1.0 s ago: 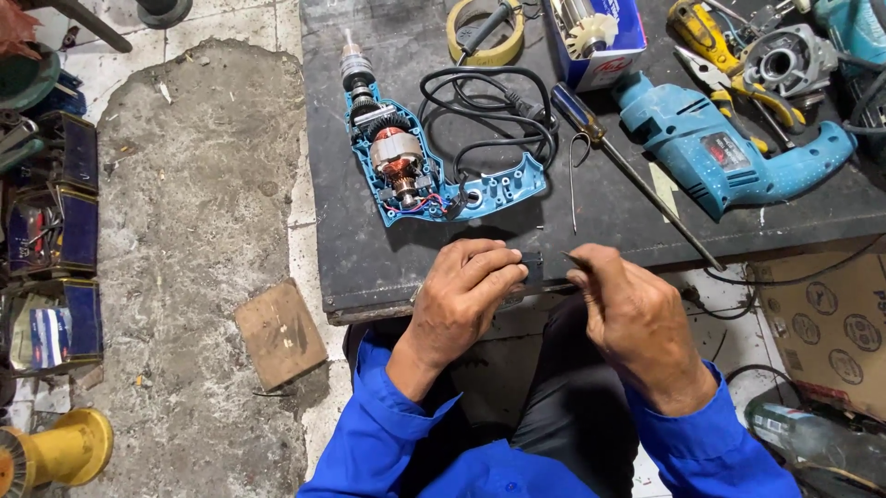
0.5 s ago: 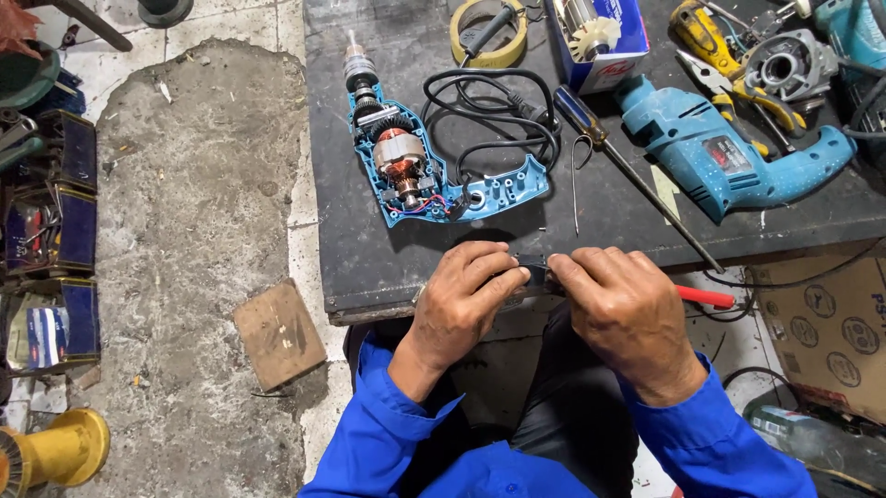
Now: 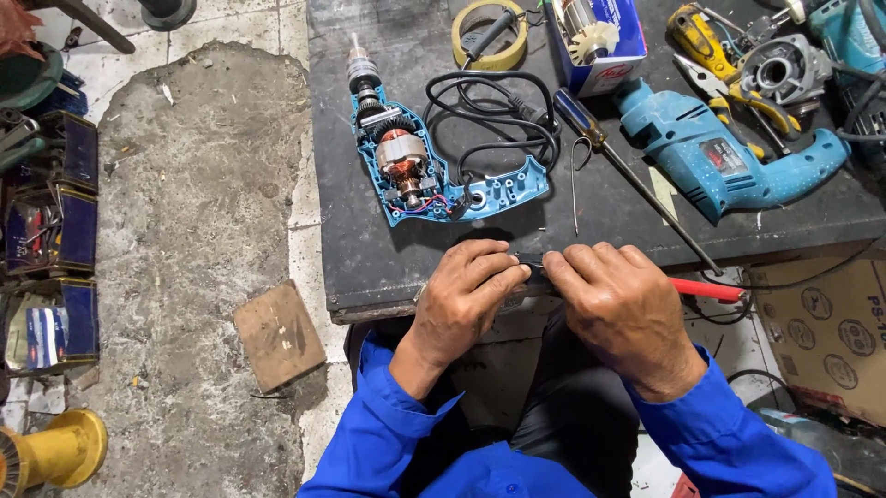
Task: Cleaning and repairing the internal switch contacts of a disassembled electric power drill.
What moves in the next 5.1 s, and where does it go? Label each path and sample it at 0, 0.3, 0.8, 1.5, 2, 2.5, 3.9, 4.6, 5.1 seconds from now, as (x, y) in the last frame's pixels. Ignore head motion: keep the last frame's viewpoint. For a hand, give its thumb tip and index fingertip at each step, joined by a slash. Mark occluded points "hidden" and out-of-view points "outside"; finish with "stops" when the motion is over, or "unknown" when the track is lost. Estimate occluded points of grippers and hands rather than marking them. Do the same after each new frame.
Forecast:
small black drill trigger switch: (526, 270) (524, 270) (521, 267) (529, 265) (525, 266) (525, 268) (527, 285) (503, 262) (509, 267)
red-handled utility knife: (678, 286) (677, 284) (671, 258) (616, 376) (592, 378) (587, 373) (588, 363) (548, 278) (657, 359)
left hand: (524, 278)/(526, 272) (525, 279)/(527, 273) (525, 278)/(526, 272) (526, 276)/(526, 260) (528, 277)/(529, 244) (531, 284)/(525, 248) (533, 298)/(544, 268) (472, 240)/(504, 209) (479, 246)/(508, 215)
right hand: (575, 270)/(556, 266) (574, 268)/(556, 266) (550, 277)/(550, 275) (567, 279)/(566, 270) (553, 285)/(543, 266) (568, 278)/(554, 260) (560, 278)/(558, 258) (553, 286)/(553, 263) (539, 279)/(541, 274)

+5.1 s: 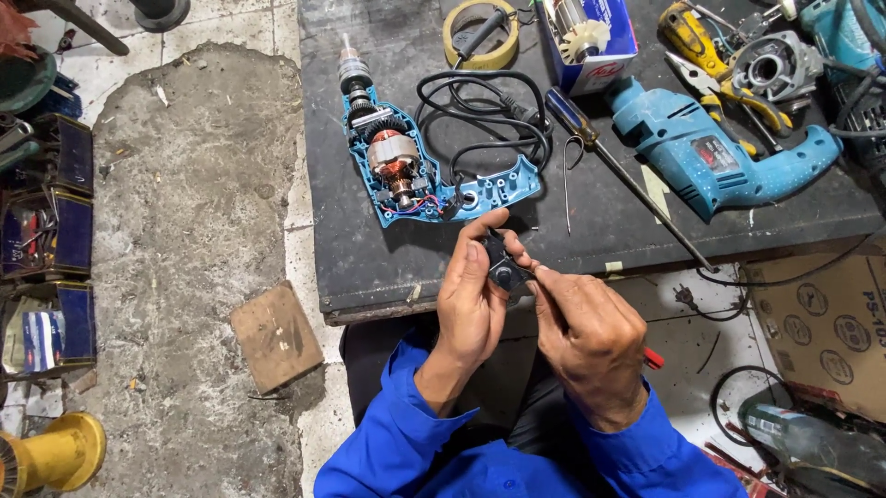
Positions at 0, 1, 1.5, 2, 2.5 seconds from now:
small black drill trigger switch: (501, 266) (510, 267) (524, 269) (526, 268) (518, 275)
red-handled utility knife: (648, 356) (659, 362) (673, 368) (681, 365) (537, 281)
left hand: (471, 245)/(500, 213) (486, 251)/(518, 219) (514, 256)/(537, 227) (516, 254)/(542, 222) (509, 247)/(541, 226)
right hand: (531, 277)/(532, 272) (541, 281)/(540, 276) (570, 294)/(550, 277) (568, 292)/(549, 280) (540, 288)/(539, 282)

